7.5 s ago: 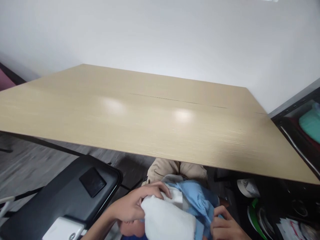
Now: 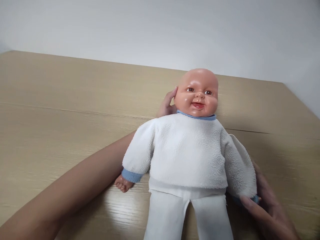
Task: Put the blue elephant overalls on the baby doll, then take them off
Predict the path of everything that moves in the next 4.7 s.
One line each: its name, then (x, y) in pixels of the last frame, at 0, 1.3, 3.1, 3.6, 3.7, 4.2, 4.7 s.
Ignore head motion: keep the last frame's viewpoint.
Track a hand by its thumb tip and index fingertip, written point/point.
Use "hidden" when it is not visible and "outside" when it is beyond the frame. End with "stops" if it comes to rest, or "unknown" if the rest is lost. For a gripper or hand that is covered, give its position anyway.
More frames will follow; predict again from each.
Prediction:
left hand: (173, 87)/(181, 85) (177, 83)/(191, 85) (186, 90)/(196, 94) (186, 91)/(195, 94) (186, 91)/(196, 95) (187, 92)/(196, 95) (185, 90)/(194, 96)
right hand: (238, 184)/(244, 159) (231, 192)/(241, 163) unknown

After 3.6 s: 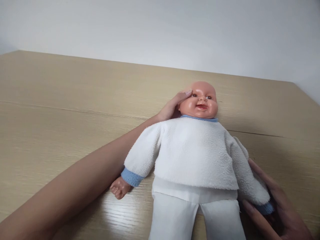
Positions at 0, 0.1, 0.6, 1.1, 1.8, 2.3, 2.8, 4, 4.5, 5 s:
baby doll in white clothes: (196, 165) (196, 165) (196, 166) (196, 166) (197, 165) (196, 166) (195, 164) (193, 145) stops
left hand: (192, 89)/(200, 92) (192, 89)/(201, 93) (193, 90)/(202, 92) (191, 87)/(200, 94) (192, 88)/(200, 93) (191, 87)/(201, 92) (192, 88)/(202, 95) outside outside/(193, 239) unknown

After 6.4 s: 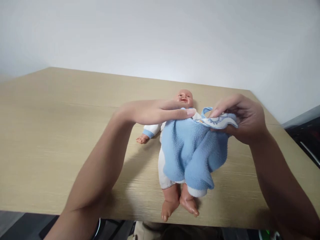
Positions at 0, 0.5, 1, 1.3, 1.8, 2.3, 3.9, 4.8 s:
blue elephant overalls: (195, 148) (188, 152) (185, 150) (181, 143) (184, 141) (190, 146) (190, 154) (189, 154)
left hand: (199, 121)/(188, 123) (186, 131)/(181, 132) (187, 128)/(178, 125) (184, 92)/(172, 99) (186, 82)/(188, 90) (188, 133)/(186, 116) (188, 139)/(186, 126) unknown
right hand: (210, 129)/(214, 115) (206, 136)/(210, 119) (201, 139)/(200, 117) (202, 133)/(193, 101) unknown

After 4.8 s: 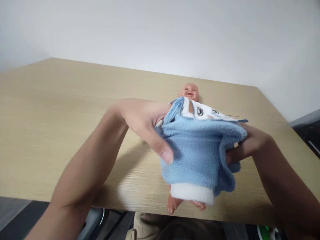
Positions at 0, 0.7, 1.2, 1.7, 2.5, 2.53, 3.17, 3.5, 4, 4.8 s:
blue elephant overalls: (199, 147) (202, 145) (204, 143) (197, 176) (189, 147) (189, 149) (182, 177) (181, 179) (179, 164) (188, 160)

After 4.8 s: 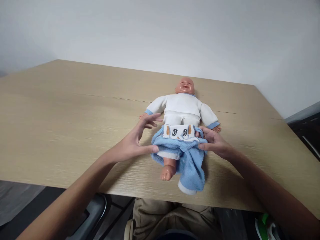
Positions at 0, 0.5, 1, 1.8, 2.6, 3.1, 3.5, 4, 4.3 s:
blue elephant overalls: (182, 152) (183, 153) (186, 152) (192, 156) (191, 149) (193, 147) (197, 159) (196, 168) (191, 166)
left hand: (160, 148)/(160, 115) (197, 144)/(193, 135) (192, 154)/(190, 149) (183, 166)/(187, 161) (190, 156)/(193, 154) (190, 157)/(195, 152) (200, 150)/(202, 145) (190, 160)/(197, 146) (189, 165)/(197, 147)
right hand: (197, 149)/(196, 138) (196, 149)/(194, 136) (202, 145)/(199, 146) (206, 161)/(206, 162) (214, 162)/(198, 158) (201, 151)/(200, 141) (198, 162)/(199, 147) (206, 172)/(205, 163) (202, 173)/(198, 161)

